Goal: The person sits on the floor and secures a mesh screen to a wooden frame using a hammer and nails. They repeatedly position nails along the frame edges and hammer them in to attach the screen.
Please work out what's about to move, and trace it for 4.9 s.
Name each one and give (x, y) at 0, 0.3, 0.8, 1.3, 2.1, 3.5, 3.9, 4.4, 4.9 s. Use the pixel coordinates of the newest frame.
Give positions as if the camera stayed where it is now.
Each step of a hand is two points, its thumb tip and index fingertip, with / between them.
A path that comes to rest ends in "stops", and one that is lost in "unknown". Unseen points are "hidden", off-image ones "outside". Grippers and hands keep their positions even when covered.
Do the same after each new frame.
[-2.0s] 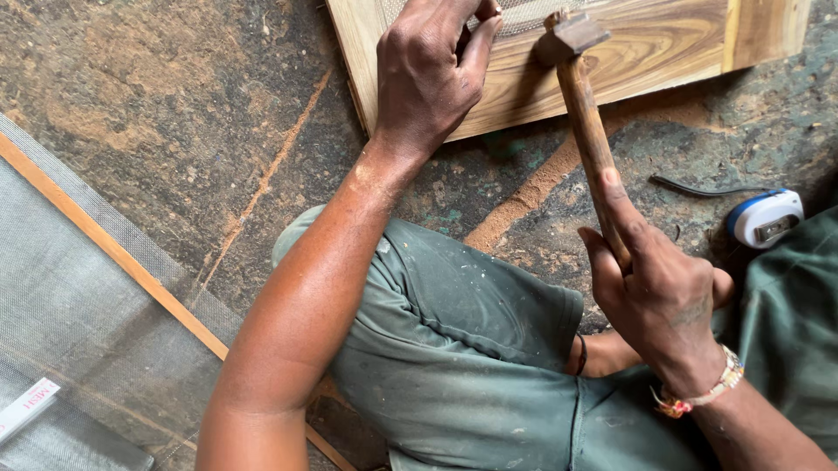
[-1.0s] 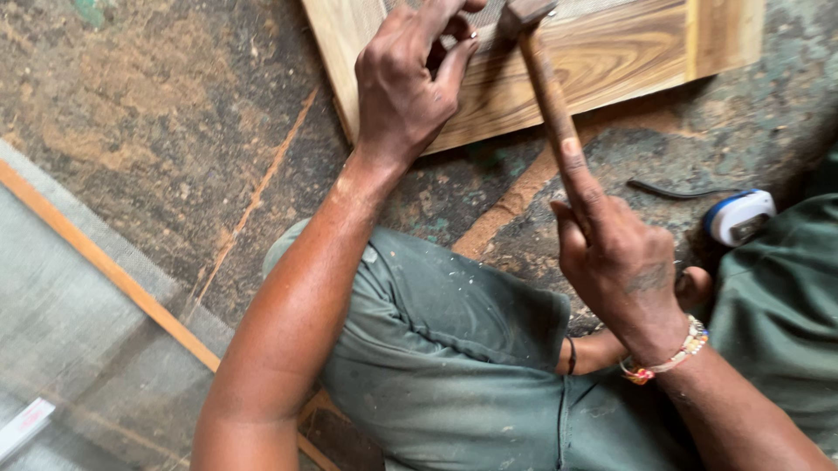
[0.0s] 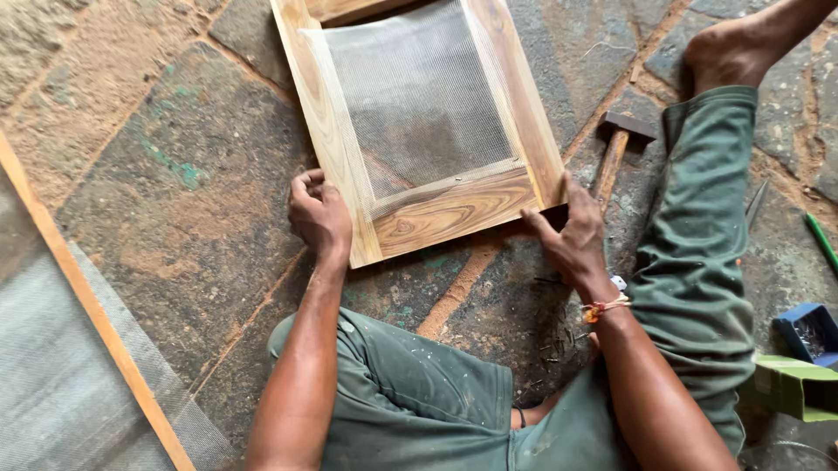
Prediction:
wooden frame with mesh screen: (419, 107) (424, 115) (395, 125) (439, 125) (429, 124) (441, 180) stops
left hand: (323, 185)/(318, 176) (305, 187)/(298, 177) (243, 209)/(240, 200) (275, 179)/(267, 179) (282, 173)/(279, 170) (382, 213)/(394, 205) (386, 211)/(393, 201) (382, 215)/(383, 209) (387, 217)/(385, 208)
right hand: (525, 213)/(570, 169) (510, 247)/(538, 229) (513, 179)/(527, 166) (580, 82)/(627, 37) (497, 155)/(510, 102) (516, 150)/(491, 133) (412, 259)/(409, 202) (419, 254)/(418, 205) (421, 258)/(416, 210)

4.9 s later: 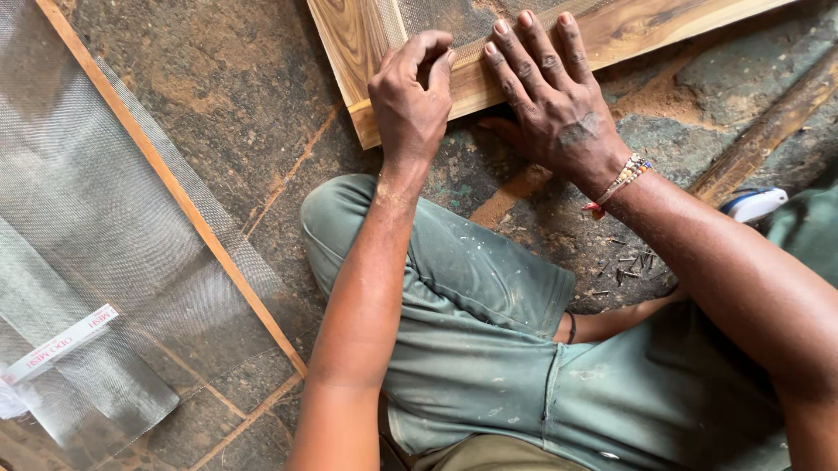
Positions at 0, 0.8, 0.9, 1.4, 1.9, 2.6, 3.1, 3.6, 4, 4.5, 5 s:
wooden-handled hammer: (766, 133) (766, 133) (766, 133) (766, 133) (766, 133) outside (449, 156) (449, 148) (460, 147) (463, 137) (446, 143)
small metal nail: (453, 46) (460, 50) (460, 48) (464, 49) (460, 55) (437, 56) (435, 54) (429, 59) (429, 57) stops
left hand: (446, 53)/(446, 37) (451, 55)/(453, 52) (451, 53)/(453, 50) (457, 51)/(457, 49) (455, 52)/(454, 53) (443, 47)/(432, 33) (438, 45)/(433, 25) (437, 44)/(422, 27) (442, 36)/(421, 5) (420, 48)/(408, 32) (451, 66)/(428, 41)
right hand: (483, 124)/(494, 47) (485, 123)/(496, 49) (486, 123)/(497, 49) (490, 123)/(501, 48) (521, 109)/(540, 36) outside (538, 204)/(529, 157) (540, 195)/(533, 144) (549, 194)/(537, 146) (552, 191)/(544, 141) (545, 198)/(534, 152)

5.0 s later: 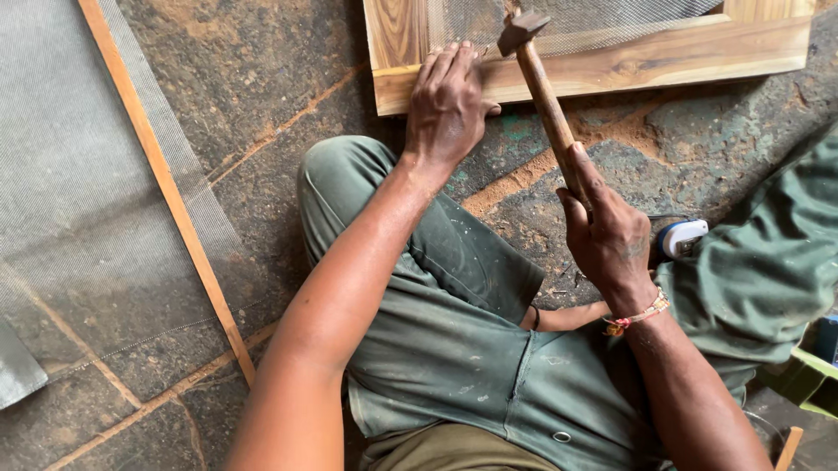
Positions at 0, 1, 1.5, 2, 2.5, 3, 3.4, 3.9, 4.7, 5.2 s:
wooden-handled hammer: (547, 105) (558, 93) (567, 80) (557, 86) (547, 94) (535, 69) (539, 101) (582, 89) (530, 242) (530, 242)
wooden frame with mesh screen: (585, 24) (585, 24) (585, 24) (585, 24) (585, 24) (585, 24) (585, 24) (585, 24) (581, 25) (544, 11)
left hand: (480, 76)/(472, 47) (505, 90)/(478, 61) (505, 85)/(478, 64) (450, 35)/(451, 31) (404, 25)/outside (403, 21)/(389, 3) (410, 18)/outside (402, 22)/outside (443, 19)/outside (559, 100)/(529, 23)
right hand: (560, 195)/(578, 147) (569, 184)/(585, 131) (572, 179)/(593, 131) (573, 183)/(591, 124) (583, 179)/(578, 113) (567, 175)/(566, 119) (563, 185)/(571, 147) (570, 180)/(584, 148) (734, 132)/(754, 120) unknown

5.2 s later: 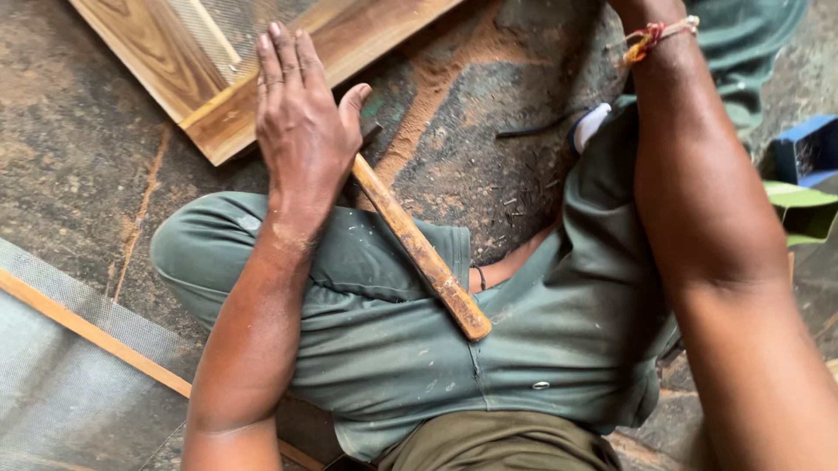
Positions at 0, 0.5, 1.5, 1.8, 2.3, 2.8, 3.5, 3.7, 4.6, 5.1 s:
wooden frame with mesh screen: (268, 33) (283, 53) (301, 3) (301, 3) outside outside stops
small metal nail: hidden hidden (490, 160) (474, 145) hidden hidden hidden hidden (229, 70) (275, 75)
left hand: (367, 92)/(289, 31) (333, 70)/(279, 48) (476, 170)/(488, 138) (460, 154)/(470, 129) (335, 110)/(340, 108) (336, 125)/(337, 98) (373, 112)/(369, 80) (374, 119)/(372, 89) (226, 78)/(217, 64) (264, 77)/(265, 71)

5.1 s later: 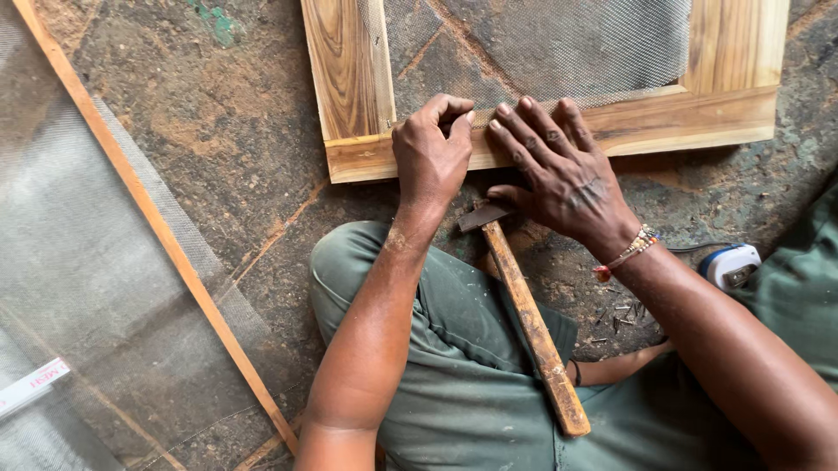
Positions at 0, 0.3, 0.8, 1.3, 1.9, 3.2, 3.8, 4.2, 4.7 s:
wooden-handled hammer: (528, 311) (528, 311) (528, 311) (528, 311) (528, 311) (518, 270) (495, 179) (501, 179) (515, 174)
left hand: (468, 111)/(469, 107) (473, 114)/(475, 109) (471, 118)/(477, 111) (490, 123)/(498, 112) (479, 105)/(476, 84) (473, 108)/(471, 88) (468, 103)/(462, 84) (475, 104)/(457, 81) (430, 96)/(429, 79)
right hand: (491, 196)/(495, 120) (490, 196)/(497, 119) (491, 193)/(501, 120) (506, 201)/(519, 123) (493, 177)/(521, 93) (537, 293)/(548, 252) (546, 218)/(549, 169) (551, 219)/(550, 171) (556, 221)/(557, 173)

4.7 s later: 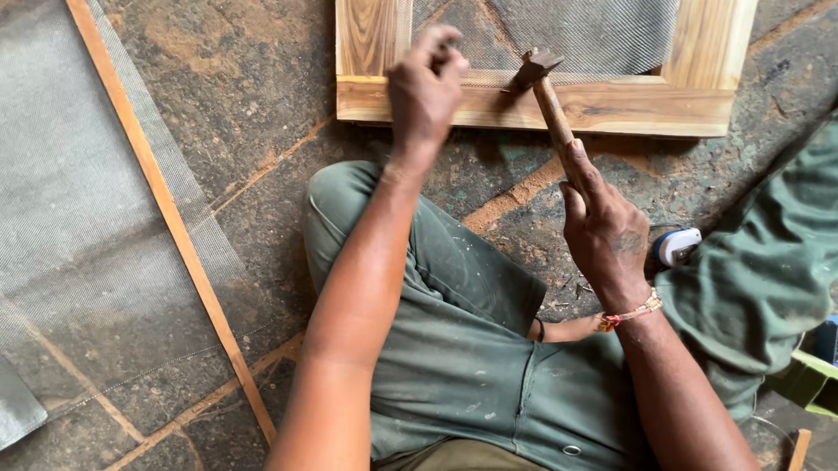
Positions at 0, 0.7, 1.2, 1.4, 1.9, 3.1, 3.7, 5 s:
wooden-handled hammer: (558, 126) (564, 127) (568, 132) (571, 130) (578, 129) (574, 133) (575, 133) (573, 113)
left hand: (453, 57)/(455, 39) (497, 84)/(488, 88) (490, 92)/(497, 100) (491, 96)/(491, 111) (510, 113)/(508, 118) (492, 81)/(486, 79) stops
right hand: (563, 190)/(575, 141) (565, 189)/(580, 141) (567, 190)/(584, 141) (570, 188)/(585, 138) (574, 186)/(592, 136) (570, 190)/(588, 142) (571, 189)/(590, 141) (567, 181)/(583, 135)

